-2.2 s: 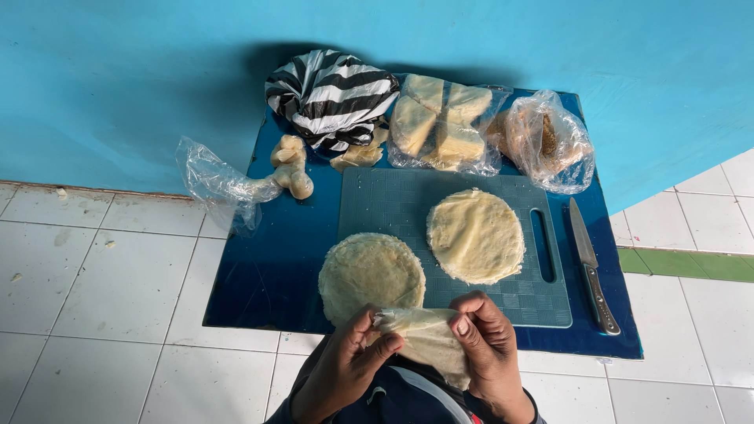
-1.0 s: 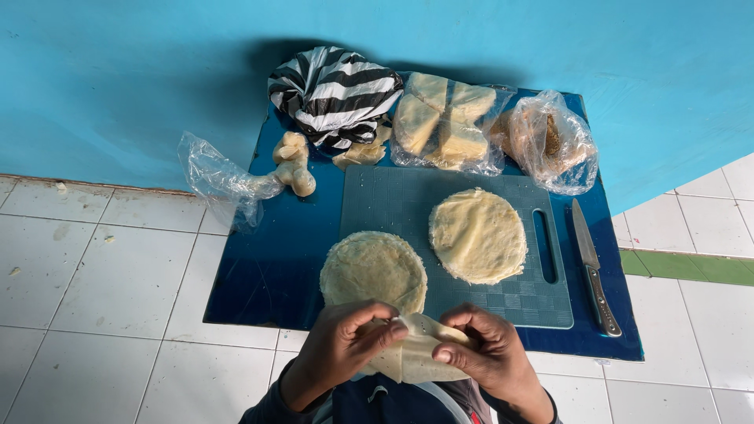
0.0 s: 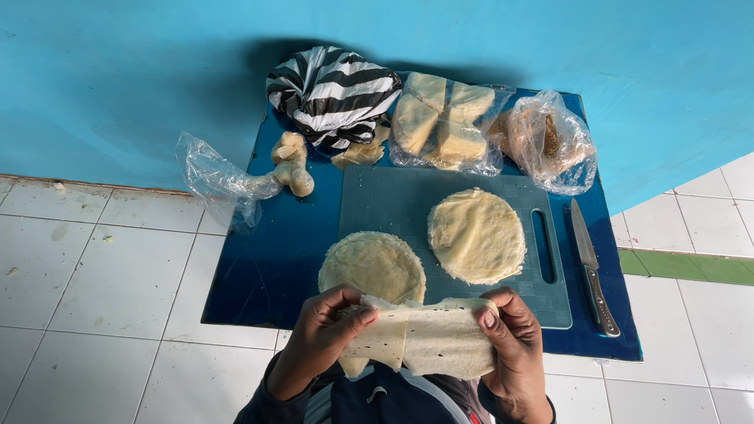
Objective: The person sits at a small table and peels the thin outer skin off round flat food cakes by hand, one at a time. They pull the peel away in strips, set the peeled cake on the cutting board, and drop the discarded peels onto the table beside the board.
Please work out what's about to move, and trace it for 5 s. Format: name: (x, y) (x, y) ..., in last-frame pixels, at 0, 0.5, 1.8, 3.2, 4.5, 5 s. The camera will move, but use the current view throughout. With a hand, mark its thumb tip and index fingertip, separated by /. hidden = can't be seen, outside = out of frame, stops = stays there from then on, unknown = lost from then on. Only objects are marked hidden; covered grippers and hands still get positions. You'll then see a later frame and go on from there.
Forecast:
thin round pastry wrapper: (448, 339) (489, 332) (473, 235) (475, 257) hidden hidden
thin round pastry wrapper: (375, 337) (335, 320) (352, 326) (476, 237) stops
left hand: (372, 314)/(370, 316) (343, 305)/(346, 303) (364, 318)/(373, 308) (504, 238)/(501, 226) (461, 190)/(450, 180) (320, 284)/(305, 268)
right hand: (485, 311)/(485, 311) (510, 313)/(507, 309) (460, 257)/(468, 224) (492, 252)/(501, 236) (502, 208)/(513, 192) (380, 358)/(377, 326)

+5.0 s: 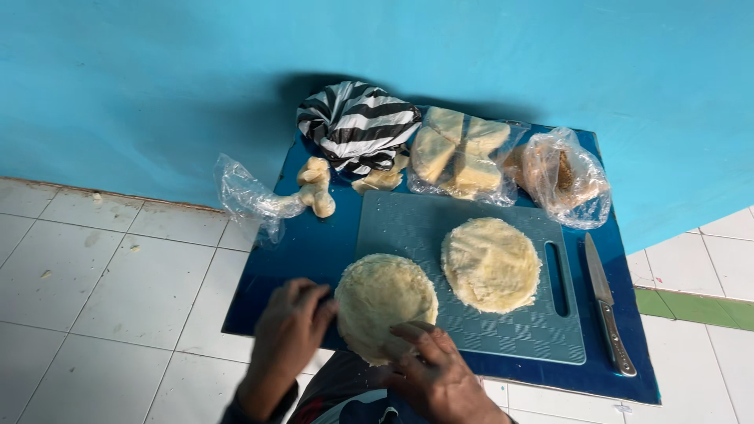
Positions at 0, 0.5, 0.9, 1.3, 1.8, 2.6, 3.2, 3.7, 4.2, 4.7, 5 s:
stack of round pastry wrappers: (385, 306) (394, 299) (394, 304) (391, 294) (397, 305) (400, 324) (377, 280) (373, 280) (344, 301) (352, 314) (353, 315)
thin round pastry wrapper: hidden hidden hidden hidden hidden hidden (394, 305) (400, 292) (366, 306) (375, 321) (407, 308)
left hand: (336, 303)/(323, 286) (359, 330)/(347, 298) (342, 319)/(341, 283) (321, 314)/(322, 283) (368, 310)/(369, 295) (391, 361)/(384, 336) (371, 303)/(354, 293) (361, 312)/(346, 303) (335, 313)/(320, 286) (324, 321)/(315, 307) (325, 322)/(317, 307)
right hand: (391, 381)/(390, 348) (386, 356)/(390, 337) (390, 368)/(393, 336) (400, 331)/(404, 313) (390, 370)/(398, 337) (406, 358)/(409, 352) (414, 294)/(409, 292) (402, 286)/(413, 287) (365, 336)/(365, 320) (392, 329)/(397, 323) (441, 310)/(435, 306)

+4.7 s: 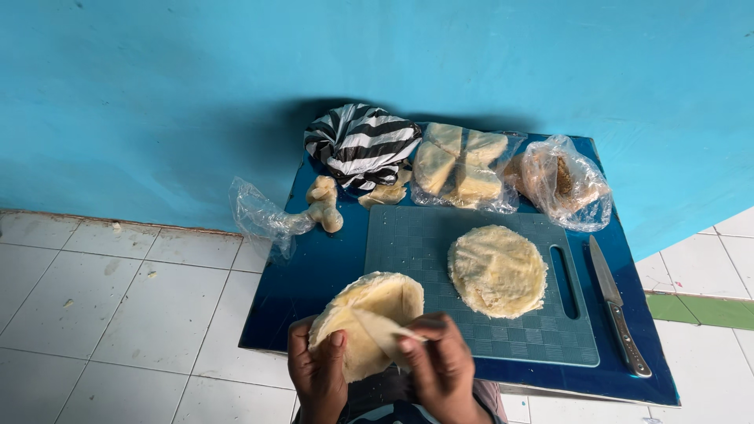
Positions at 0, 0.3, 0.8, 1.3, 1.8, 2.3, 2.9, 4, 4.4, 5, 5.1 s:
stack of round pastry wrappers: (363, 324) (364, 325) (376, 321) (392, 313) (382, 302) (371, 305) stops
thin round pastry wrapper: (386, 332) (417, 318) (448, 320) (536, 298) (380, 326) (407, 310) (387, 318) (413, 333) (420, 330) (446, 336) (446, 333)
left hand: (337, 335)/(327, 322) (338, 335)/(329, 322) (340, 315)/(341, 303) (376, 321)/(360, 293) (316, 302)/(376, 292) (367, 288)/(407, 283) (360, 332)/(363, 324) (407, 383)/(402, 382) (401, 353)/(404, 341) (419, 348)/(419, 324) (416, 348)/(413, 331)
right hand: (403, 340)/(408, 333) (451, 318)/(445, 315) (483, 309)/(479, 305) (559, 275)/(560, 268) (406, 372)/(400, 345) (431, 292)/(440, 265) (401, 314)/(409, 295) (438, 318)/(419, 304) (444, 317)/(433, 312) (475, 301)/(468, 299) (478, 301)/(471, 299)

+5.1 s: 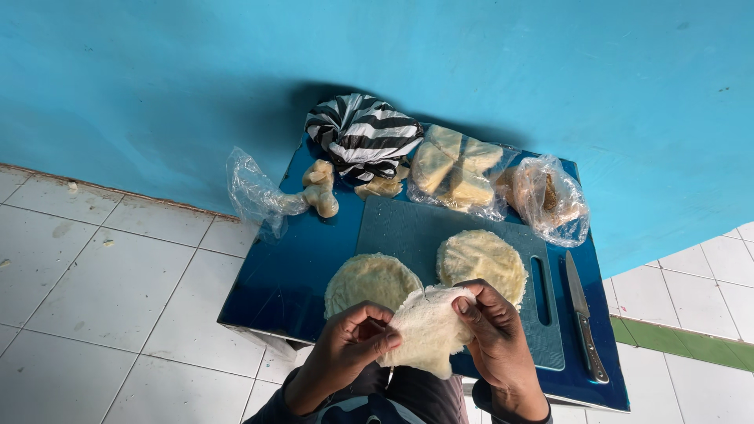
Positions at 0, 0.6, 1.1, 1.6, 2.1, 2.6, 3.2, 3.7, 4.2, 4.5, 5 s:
thin round pastry wrapper: (426, 330) (426, 333) (396, 313) (397, 321) (407, 321) (407, 323) (407, 325) (383, 341) (385, 340) (398, 351) (384, 342)
left hand: (396, 341)/(394, 325) (410, 321)/(410, 310) (365, 301)/(374, 296) (382, 351)/(374, 329) (384, 366)/(384, 336) (385, 368)/(381, 333) (382, 369)/(375, 340) (361, 353)/(350, 316) (364, 336)/(352, 300) (378, 327)/(385, 322) (366, 333)/(372, 325)
right hand: (461, 302)/(454, 300) (456, 309)/(448, 303) (399, 345)/(396, 334) (406, 354)/(403, 346) (392, 359)/(400, 353) (398, 368)/(403, 355) (398, 364)/(398, 360) (392, 305)/(386, 279) (388, 306)/(386, 301) (401, 314)/(393, 304) (400, 317)/(396, 304)

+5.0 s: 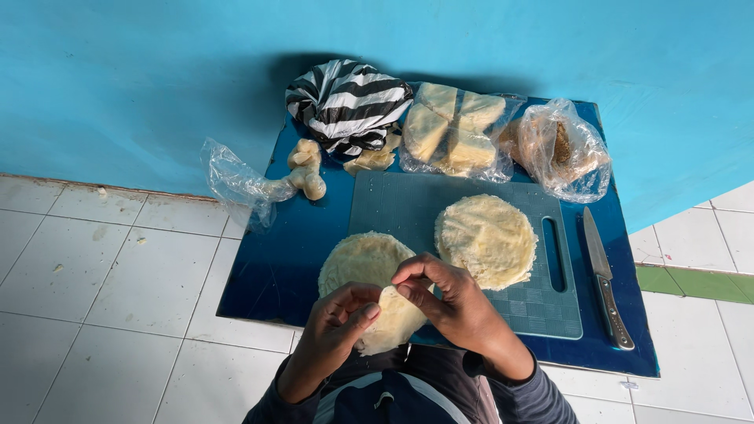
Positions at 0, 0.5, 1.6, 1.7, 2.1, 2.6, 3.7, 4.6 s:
thin round pastry wrapper: (390, 319) (392, 312) (400, 309) (400, 309) (399, 311) (401, 320) (410, 322) (448, 307)
left hand: (372, 310)/(379, 302) (366, 295)/(380, 290) (380, 311)/(384, 305) (379, 308)/(382, 302) (381, 309)/(376, 303) (387, 316)/(381, 299) (400, 310)/(399, 286) (352, 285)/(351, 281)
right hand: (402, 293)/(397, 280) (389, 320)/(390, 296) (407, 316)/(403, 309) (409, 316)/(403, 309) (417, 317)/(413, 311) (417, 313)/(415, 302) (420, 317)/(424, 304) (489, 286)/(480, 286)

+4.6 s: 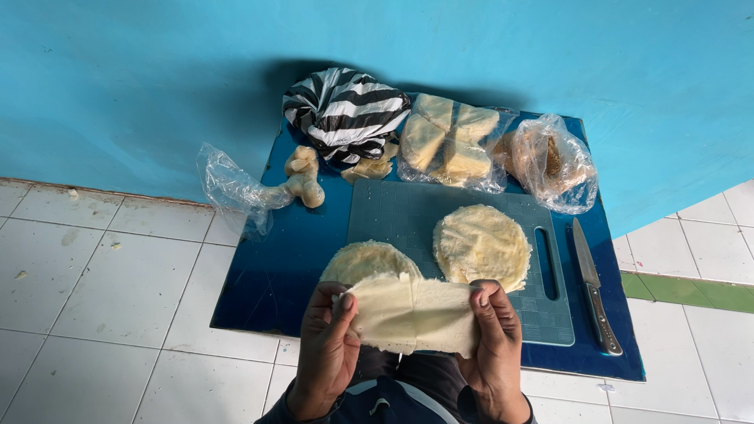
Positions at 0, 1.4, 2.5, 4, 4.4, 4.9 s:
stack of round pastry wrappers: (370, 277) (370, 277) (370, 277) (370, 296) (374, 296) (401, 295)
thin round pastry wrapper: (443, 316) (481, 252) (476, 281) hidden hidden hidden
thin round pastry wrapper: (382, 312) (336, 329) (499, 255) (483, 252) stops
left hand: (347, 294)/(346, 290) (310, 303)/(309, 297) (484, 230)/(476, 222) (336, 302)/(316, 279) (338, 304)/(322, 272) (368, 308)/(360, 277)
right hand: (482, 294)/(474, 294) (466, 262)/(468, 249) (537, 258)/(528, 250) (382, 336)/(384, 311) (385, 336)/(387, 309) (390, 329)/(400, 302)

